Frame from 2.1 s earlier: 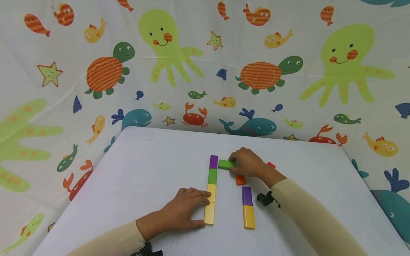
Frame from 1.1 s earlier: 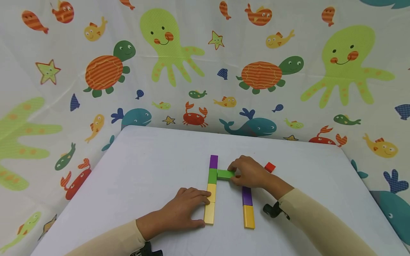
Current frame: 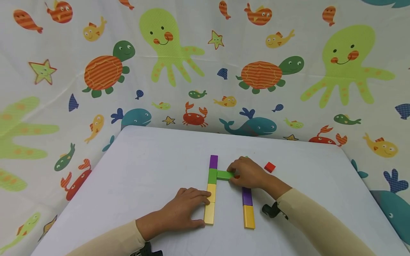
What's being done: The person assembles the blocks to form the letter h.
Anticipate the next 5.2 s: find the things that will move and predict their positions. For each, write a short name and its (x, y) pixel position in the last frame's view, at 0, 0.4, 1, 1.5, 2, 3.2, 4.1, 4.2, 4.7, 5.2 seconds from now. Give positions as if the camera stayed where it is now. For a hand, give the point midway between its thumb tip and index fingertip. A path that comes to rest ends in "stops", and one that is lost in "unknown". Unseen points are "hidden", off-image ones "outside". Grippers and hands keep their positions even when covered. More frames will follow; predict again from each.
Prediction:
small green cube: hidden (245, 158) (245, 158) (245, 158) (245, 158) (245, 158) (246, 160) (246, 160) (247, 163) (248, 169)
right hand: (225, 178) (230, 177) (234, 180) (233, 178) (231, 177) (234, 176) (245, 162) (245, 162) (246, 164) (248, 171)

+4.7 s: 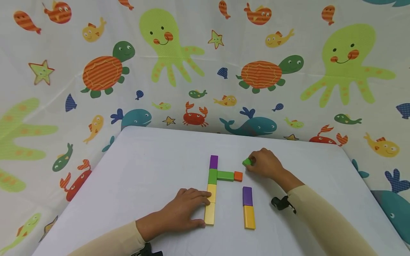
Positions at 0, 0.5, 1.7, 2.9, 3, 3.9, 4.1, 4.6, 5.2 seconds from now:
small green cube: (247, 163) (248, 169) (244, 171) stops
small red cube: hidden hidden hidden (269, 166) (269, 166) (265, 169) (262, 171) (253, 176) (249, 180)
left hand: (204, 217) (204, 217) (202, 208) (204, 213) unknown
right hand: (246, 164) (248, 171) (243, 173) (266, 167) (267, 168) (264, 172) (261, 174) (252, 180) (247, 183)

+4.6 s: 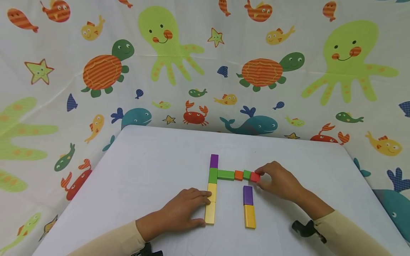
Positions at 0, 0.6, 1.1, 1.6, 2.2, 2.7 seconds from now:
small red cube: (255, 177) (250, 181) (250, 183) stops

